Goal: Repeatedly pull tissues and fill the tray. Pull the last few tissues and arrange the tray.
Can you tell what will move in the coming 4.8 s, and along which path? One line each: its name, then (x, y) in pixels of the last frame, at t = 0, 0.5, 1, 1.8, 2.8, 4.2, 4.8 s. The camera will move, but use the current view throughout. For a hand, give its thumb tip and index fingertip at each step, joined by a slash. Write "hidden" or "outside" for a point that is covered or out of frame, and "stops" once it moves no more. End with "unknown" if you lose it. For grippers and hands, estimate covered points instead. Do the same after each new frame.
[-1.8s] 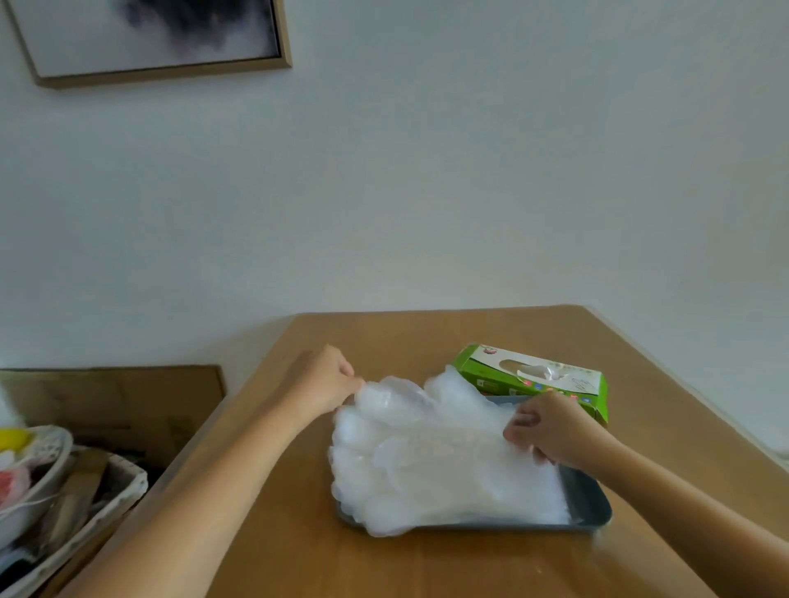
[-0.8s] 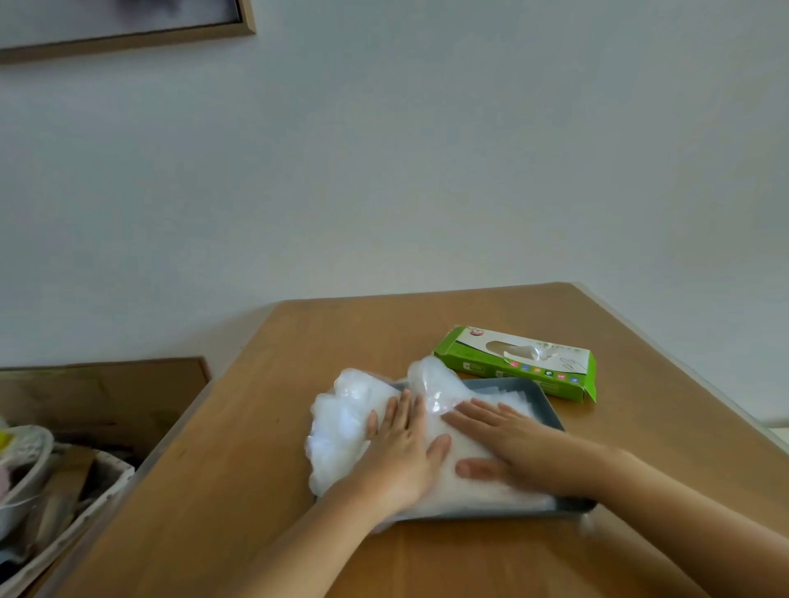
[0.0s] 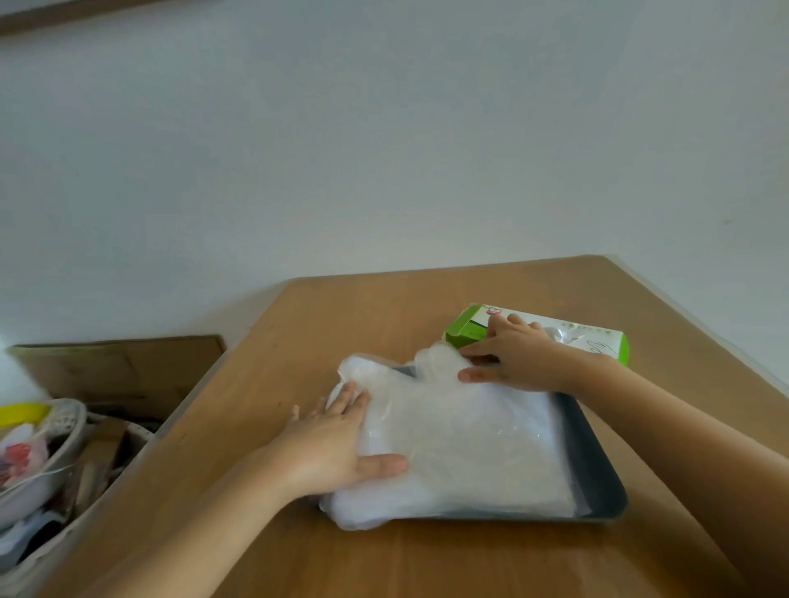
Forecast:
green glove box: (549, 338) (541, 346) (536, 344) (544, 345) hidden (570, 385) (570, 385)
clear plastic glove: hidden hidden hidden (550, 328) (511, 408) (470, 390) (447, 368)
left hand: (410, 457)/(369, 385) (491, 326)/(473, 272) (495, 345)/(494, 325) (498, 351)/(505, 326) (416, 433)/(418, 422) (348, 326)/(324, 269) (363, 328)/(379, 343)
right hand: (457, 372)/(451, 353) (543, 332)/(539, 335) (526, 340)/(522, 341) (539, 305)/(554, 294) (454, 310)/(445, 326) (414, 330)/(464, 309) (453, 289)/(458, 322)

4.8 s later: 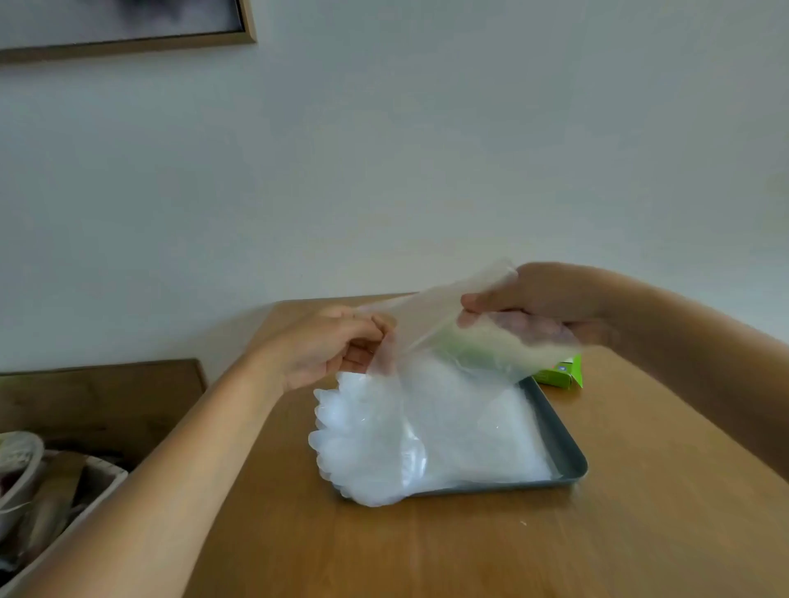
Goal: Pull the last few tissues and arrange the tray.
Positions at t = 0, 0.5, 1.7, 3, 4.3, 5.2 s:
green glove box: (552, 370) (552, 370) (552, 370) (500, 344) (522, 347) (514, 349)
clear plastic glove: (444, 370) (427, 427) (431, 436) (447, 444) (447, 444) hidden
clear plastic glove: hidden hidden hidden hidden (496, 327) (509, 310)
left hand: (382, 335)/(402, 345) (387, 366)/(391, 381) (460, 444)/(425, 385) (481, 350)/(464, 344) (492, 356)/(479, 299) (484, 349)/(489, 360)
right hand: (459, 302)/(464, 326) (481, 395)/(494, 418) (480, 459)/(458, 400) (486, 350)/(481, 357) (515, 300)/(508, 308) (524, 271)/(517, 277)

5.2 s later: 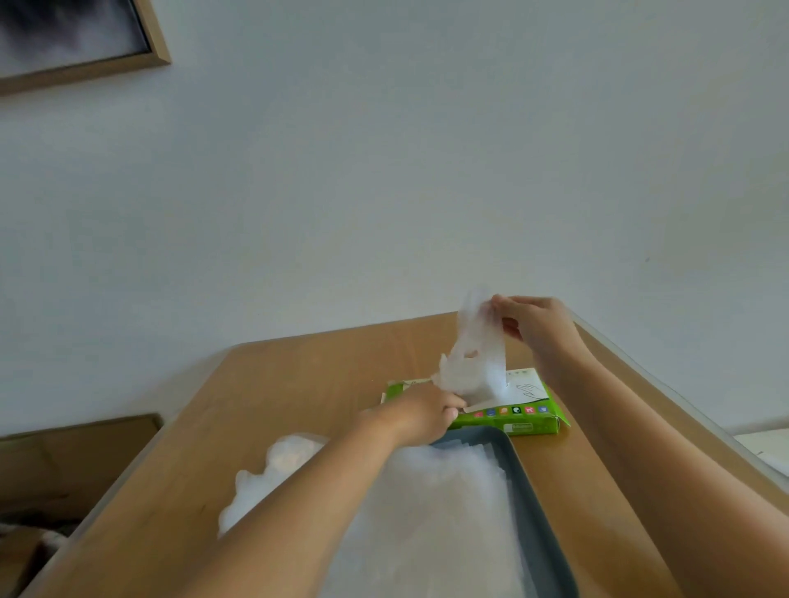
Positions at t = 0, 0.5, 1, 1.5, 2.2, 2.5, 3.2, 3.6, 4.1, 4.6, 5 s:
green glove box: (481, 407) (459, 417) stops
clear plastic glove: (477, 351) (503, 340) (411, 404) (388, 411) (386, 509) (335, 536) outside (358, 490) (373, 537) (378, 534) (384, 541)
left hand: (451, 402)/(461, 411) (438, 330)/(441, 350) (394, 361)/(409, 365) (409, 448)/(385, 477) (253, 518)/(196, 530) (359, 490)/(356, 416) (367, 432)/(382, 469) (298, 445)/(311, 457) (337, 380)/(349, 384) (443, 519)/(425, 454) (392, 558)/(370, 462)
right hand: (491, 302)/(483, 310) (491, 237)/(479, 258) (390, 478)/(390, 322) (453, 370)/(438, 375) (437, 458)/(434, 451) (358, 440)/(358, 462) (455, 569)/(381, 412) (421, 387)/(411, 415) (458, 469)/(451, 493) (456, 465)/(459, 421) outside/(430, 485)

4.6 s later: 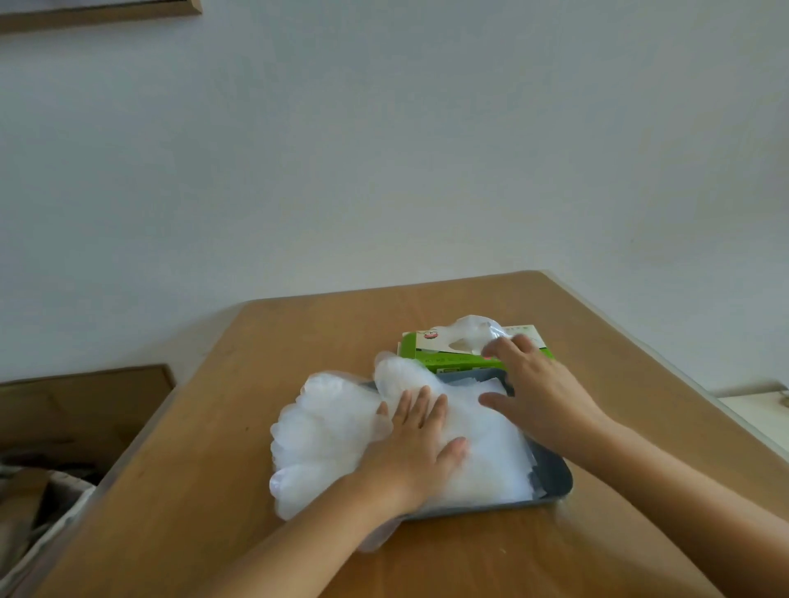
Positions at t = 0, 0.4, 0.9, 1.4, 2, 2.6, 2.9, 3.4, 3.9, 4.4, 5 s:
green glove box: (472, 349) (472, 349) (472, 349) (487, 355) (477, 351) stops
clear plastic glove: (475, 330) (475, 330) (475, 330) (491, 323) (493, 350) (411, 403) (405, 428) (398, 449) (404, 445) stops
left hand: (461, 435)/(443, 389) (423, 459)/(397, 393) (406, 373)/(388, 336) (457, 350)/(430, 328) (450, 246)/(477, 296) (401, 365)/(411, 368) (384, 387)/(354, 400) (316, 398)/(304, 404) (438, 455)/(445, 444) (443, 437)/(427, 366) (413, 414)/(422, 380)
right hand: (474, 392)/(476, 359) (485, 493)/(450, 409) (475, 349)/(477, 295) (505, 293)/(494, 300) (475, 277)/(483, 317) (467, 389)/(453, 378) (465, 343)/(467, 378) (436, 403)/(473, 408) (438, 385)/(480, 404) (445, 379)/(487, 398) (392, 560)/(359, 495)

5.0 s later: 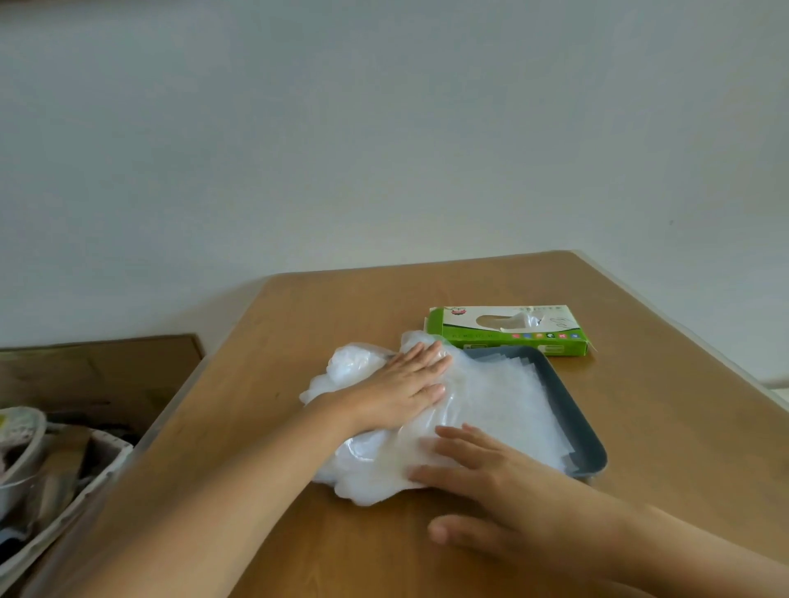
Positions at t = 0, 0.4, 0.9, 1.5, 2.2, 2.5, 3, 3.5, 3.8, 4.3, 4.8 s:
green glove box: (507, 329) (507, 329) (507, 329) (507, 329) (512, 328) (518, 330) (535, 332) stops
clear plastic glove: hidden hidden hidden hidden hidden (511, 315) (552, 296) (478, 298) (469, 290) (462, 349) (461, 367)
left hand: (441, 387)/(451, 354) (454, 404)/(450, 354) (410, 435)/(413, 345) (439, 307)/(423, 274) (493, 333)/(470, 304) (491, 335)/(471, 306) (470, 242)/(486, 265) (454, 278)/(472, 296) (441, 310)/(437, 324) (429, 387)/(426, 392) (431, 336)/(409, 365)
right hand: (426, 522)/(392, 460) (412, 551)/(381, 541) (510, 464)/(480, 384) (533, 316)/(525, 297) (510, 324)/(507, 327) (520, 293)/(517, 300) (527, 227)/(524, 243) (512, 343)/(473, 255) (503, 254)/(496, 276) (497, 270)/(479, 295) (468, 301)/(462, 321)

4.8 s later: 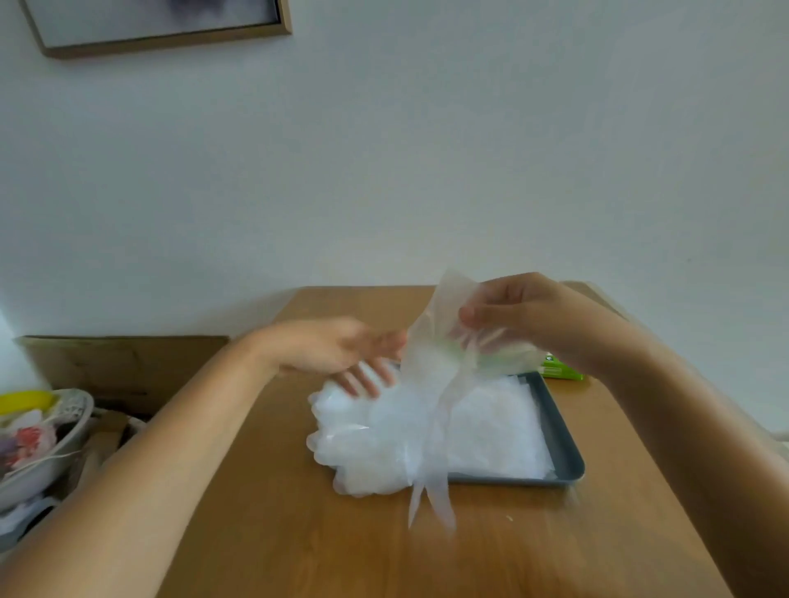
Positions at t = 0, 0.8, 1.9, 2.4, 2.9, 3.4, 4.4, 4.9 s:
green glove box: (536, 364) (536, 364) (536, 364) (536, 364) (504, 344) (511, 350) (519, 346) (519, 346)
clear plastic glove: (450, 370) (430, 391) (428, 421) (442, 426) (448, 431) (448, 431) hidden hidden
clear plastic glove: hidden hidden hidden hidden hidden (515, 339) (547, 312) (543, 291)
left hand: (423, 339)/(408, 367) (412, 338)/(398, 351) (488, 443)/(484, 421) (458, 423)/(440, 354) (484, 340)/(472, 308) (493, 352)/(473, 327) (515, 285)/(514, 286) (482, 286)/(482, 294)
right hand: (458, 314)/(454, 330) (510, 361)/(515, 388) (489, 449)/(473, 405) (511, 471)/(480, 393) (491, 343)/(490, 341) (506, 327)/(510, 328) (525, 263)/(529, 267) (578, 259)/(575, 264)

